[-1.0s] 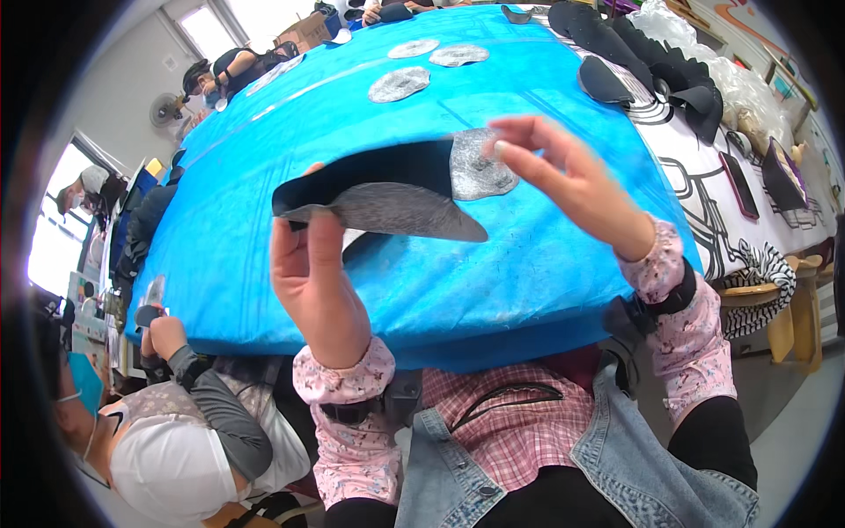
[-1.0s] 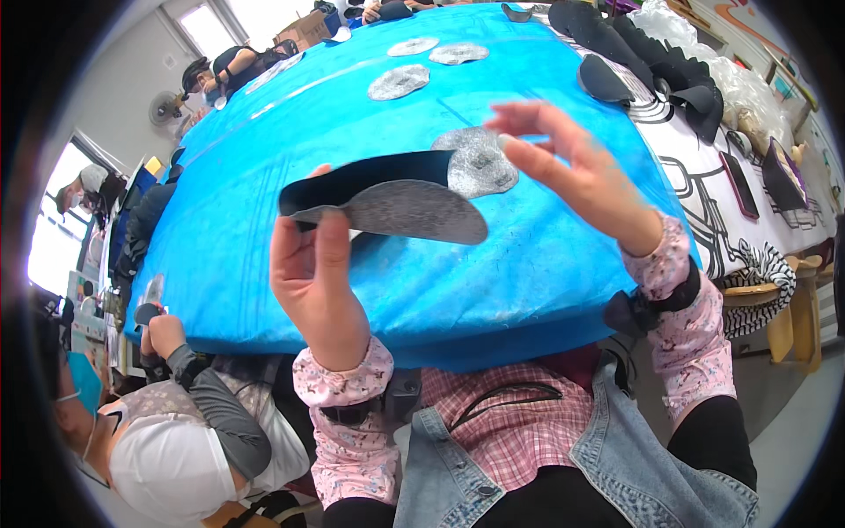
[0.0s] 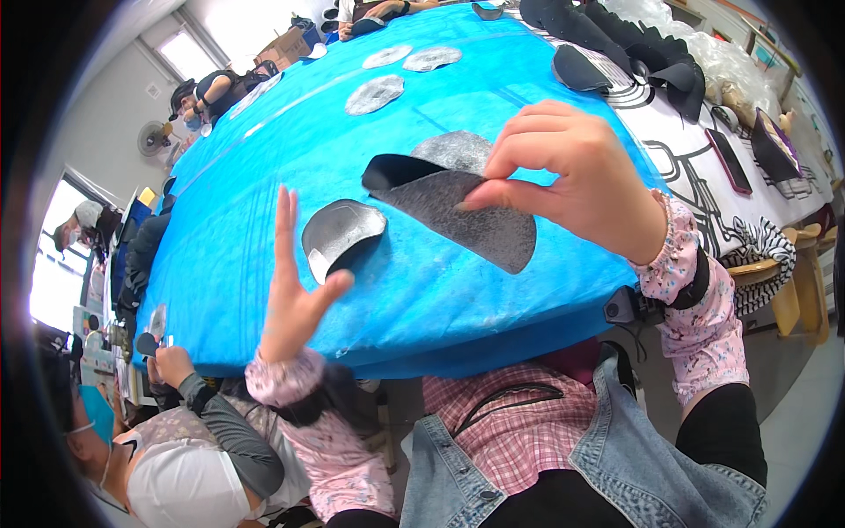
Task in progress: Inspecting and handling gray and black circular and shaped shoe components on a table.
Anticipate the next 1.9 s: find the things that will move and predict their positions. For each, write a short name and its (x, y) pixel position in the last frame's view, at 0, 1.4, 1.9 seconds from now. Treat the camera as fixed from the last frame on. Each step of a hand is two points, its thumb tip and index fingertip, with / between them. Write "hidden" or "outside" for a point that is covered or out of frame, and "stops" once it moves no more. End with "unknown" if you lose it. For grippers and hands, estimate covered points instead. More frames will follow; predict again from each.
folded gray and black shoe piece: (452, 207) (495, 189) (596, 233)
curved black shoe piece with shiny gray lining: (341, 235) (369, 260) (586, 310)
left hand: (348, 277)/(279, 194) (321, 255)/(370, 227) (613, 363)/(523, 241)
right hand: (481, 207)/(503, 183) (541, 198)/(552, 185) (611, 249)/(610, 246)

